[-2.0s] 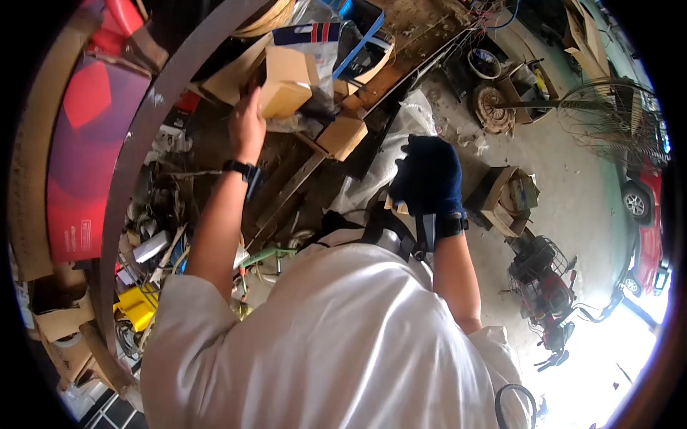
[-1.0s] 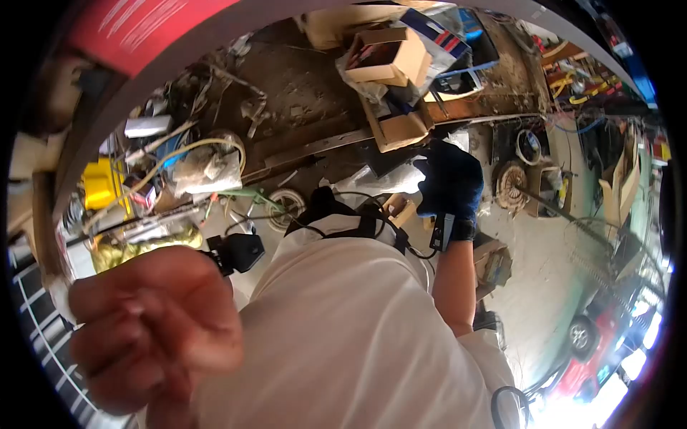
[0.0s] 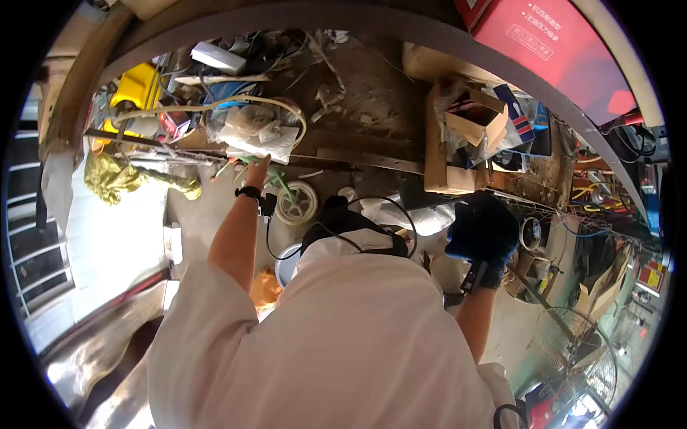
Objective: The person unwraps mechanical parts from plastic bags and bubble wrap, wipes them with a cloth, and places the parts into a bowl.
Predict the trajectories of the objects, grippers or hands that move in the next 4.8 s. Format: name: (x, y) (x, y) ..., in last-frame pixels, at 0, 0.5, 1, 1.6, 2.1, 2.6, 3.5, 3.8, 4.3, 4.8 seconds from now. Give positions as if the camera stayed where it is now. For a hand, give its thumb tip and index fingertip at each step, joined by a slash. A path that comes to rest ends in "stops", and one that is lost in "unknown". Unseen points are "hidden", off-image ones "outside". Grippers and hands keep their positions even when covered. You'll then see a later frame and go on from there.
round wooden bowl: (259, 128) (261, 126) (265, 129) (276, 132) (273, 166) (255, 216) (291, 222) (294, 210) (229, 241) (252, 231)
long yellowish hose: (204, 107) (204, 107) (204, 107) (204, 107) (204, 107) (204, 107) (204, 107) (204, 107) (281, 66) (298, 103)
beige translucent plastic bag: (249, 123) (246, 121) (248, 126) (254, 130) (249, 167) (231, 243) (247, 276) (253, 266) (219, 308) (224, 290)
bubble wrap piece: hidden hidden hidden hidden hidden hidden (243, 220) (246, 214) (201, 268) (212, 246)
white plastic bag: (270, 145) (275, 141) (278, 148) (284, 148) (282, 187) (268, 240) (317, 282) (318, 269) (266, 284) (286, 287)
left hand: (270, 155)/(261, 159) (272, 150)/(268, 153) (272, 160)/(271, 156) (272, 157)/(275, 152) (270, 198)/(270, 194) (262, 249)/(265, 245) (288, 285)/(284, 274) (293, 275)/(292, 266) (256, 292)/(250, 280) (268, 300)/(260, 276)
right hand: (476, 219)/(473, 205) (484, 242)/(487, 228) (488, 243)/(493, 229) (493, 236)/(500, 222) (495, 236)/(503, 222) (497, 232)/(503, 215) (379, 238)/(373, 215) (371, 222)/(377, 207) (402, 169)/(403, 179) (398, 186)/(396, 195)

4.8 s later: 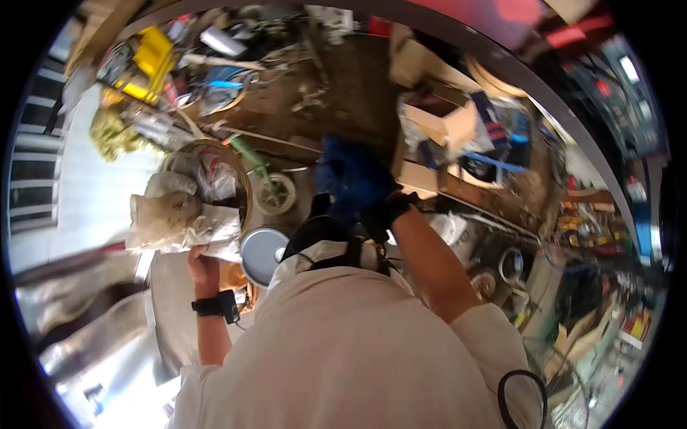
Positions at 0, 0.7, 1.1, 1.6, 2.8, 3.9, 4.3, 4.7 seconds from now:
round wooden bowl: (206, 182) (420, 198) (450, 233) (470, 249) (502, 225) (502, 200) stops
long yellowish hose: (230, 86) (203, 124) stops
beige translucent plastic bag: (164, 218) (383, 142) (439, 181) (469, 192) (503, 196) (524, 198) (537, 212) (567, 233)
bubble wrap piece: (170, 186) (408, 149) (448, 201) (466, 212) (495, 203) (492, 181) stops
white plastic bag: (216, 231) (379, 217) (410, 236) (438, 254) (491, 239) (504, 211) stops
left hand: (204, 248)/(204, 227) (366, 200)/(376, 187) (404, 210)/(414, 205) (430, 236)/(442, 227) (489, 227)/(489, 229) (522, 190)/(526, 191) (542, 201)/(541, 198) (565, 241)/(563, 235)
right hand: (333, 154)/(332, 165) (464, 244)/(479, 220) (455, 288)/(487, 276) (471, 289)/(497, 280) (497, 302)/(505, 293) (532, 272)/(538, 261) (537, 285)/(540, 277) (557, 248)/(547, 240)

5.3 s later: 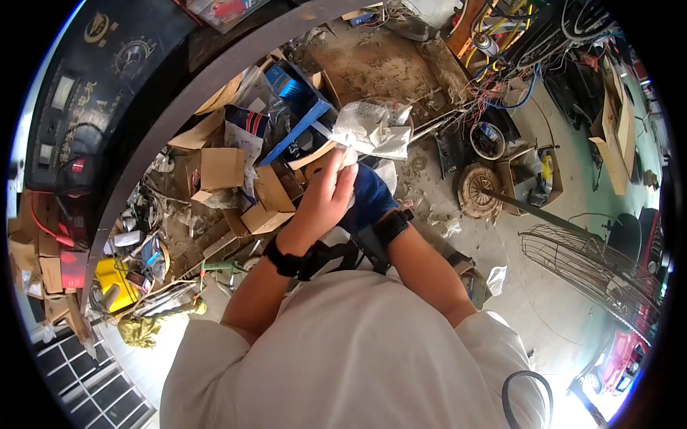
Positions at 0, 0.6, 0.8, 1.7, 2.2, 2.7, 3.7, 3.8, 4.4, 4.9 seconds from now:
beige translucent plastic bag: (343, 157) (317, 183) (307, 180) (329, 189) (274, 129) (261, 108) (250, 138) stops
bubble wrap piece: (363, 116) (363, 116) (363, 116) (363, 116) (363, 116) (363, 116) (349, 127) (356, 134) (328, 139) (318, 139)
left hand: (357, 170)/(352, 159) (304, 166)/(304, 163) (292, 165)/(292, 164) (327, 188)/(320, 177) (260, 108)/(250, 97) (264, 106)/(255, 107) (356, 96)/(359, 101) (358, 98)/(363, 103) (337, 134)/(338, 124) (325, 142)/(345, 136)
right hand: (330, 187)/(329, 169) (318, 202)/(321, 166) (323, 194)/(325, 167) (318, 198)/(320, 177) (338, 183)/(338, 184) (380, 190)/(384, 185) (409, 152)/(407, 155) (411, 146)/(402, 147) (367, 156)/(374, 143) (362, 173)/(366, 161)

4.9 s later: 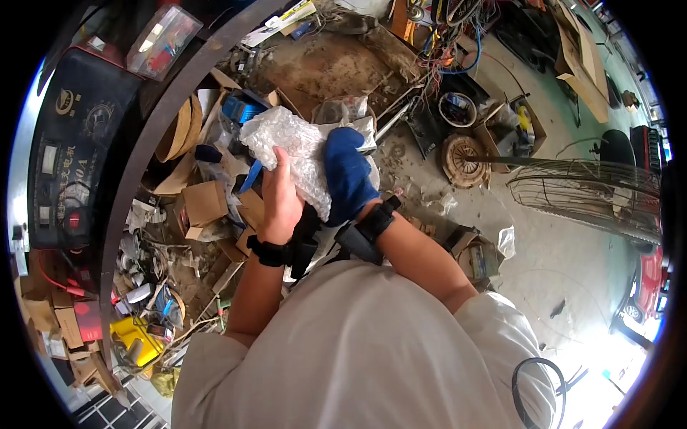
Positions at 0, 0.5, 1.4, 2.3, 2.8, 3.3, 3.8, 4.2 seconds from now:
bubble wrap piece: (288, 152) (310, 168) (314, 211) (287, 154) (291, 164) (261, 158) (201, 154) (214, 141)
left hand: (275, 147)/(296, 138) (310, 158)/(326, 162) (317, 191)/(319, 187) (273, 157)/(286, 146) (290, 159)/(300, 146) (253, 158)/(258, 151) (194, 149)/(194, 148) (203, 144)/(201, 144)
right hand: (325, 168)/(326, 156) (328, 156)/(328, 137) (301, 178)/(294, 165) (320, 162)/(308, 159) (337, 145)/(334, 158) (333, 184)/(336, 184) (352, 172)/(352, 174) (367, 168)/(370, 172)

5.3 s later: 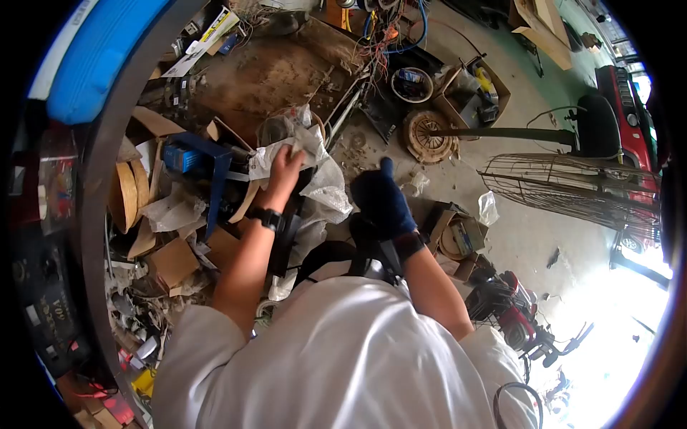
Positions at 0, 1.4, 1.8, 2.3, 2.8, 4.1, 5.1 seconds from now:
small clear plastic bag: (274, 159) (258, 204) (266, 222) (248, 221) (259, 186) (270, 216) (261, 221)
left hand: (302, 152)/(300, 152) (257, 219)/(251, 205) (247, 218)/(250, 219) (211, 214)/(218, 216) (255, 207)/(252, 204) (244, 228)/(241, 226) (244, 249)/(244, 244)
right hand: (363, 191)/(366, 195) (258, 225)/(260, 215) (263, 230)/(261, 223) (273, 237)/(264, 223) (267, 221)/(263, 213) (280, 218)/(275, 204) (280, 241)/(269, 222)

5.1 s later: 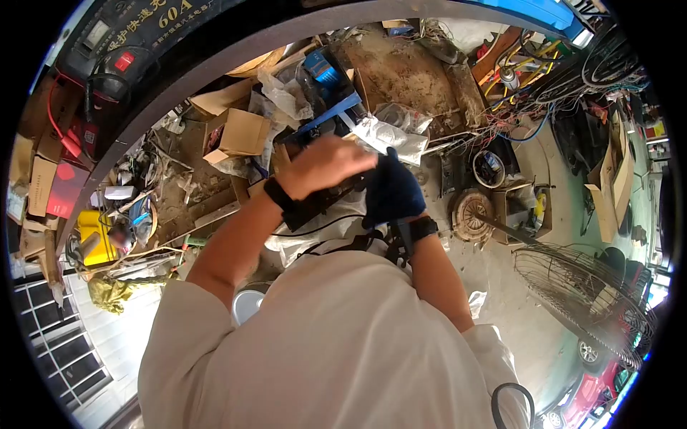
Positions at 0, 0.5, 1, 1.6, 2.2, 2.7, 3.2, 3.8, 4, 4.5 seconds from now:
small clear plastic bag: (368, 159) (281, 94) (307, 104) stops
white plastic bag: (393, 139) (393, 139) (393, 139) (397, 142) (449, 164) (404, 140) (385, 142) (393, 154) (374, 127) hidden
left hand: (359, 161)/(364, 157) (285, 79)/(278, 78) (363, 110)/(366, 99) (372, 129)/(362, 125) (442, 180)/(448, 175) (411, 134)/(422, 143) (392, 139)/(414, 151) (386, 136)/(412, 141) (374, 127)/(398, 142) (357, 137)/(380, 136)
right hand: (374, 183)/(376, 164) (404, 169)/(403, 164) (432, 183)/(433, 179) (459, 202)/(459, 199) (462, 165)/(448, 158) (418, 155)/(432, 137) (396, 151)/(409, 133) (408, 141)/(411, 123) (384, 144)/(402, 119) (364, 148)/(377, 119)

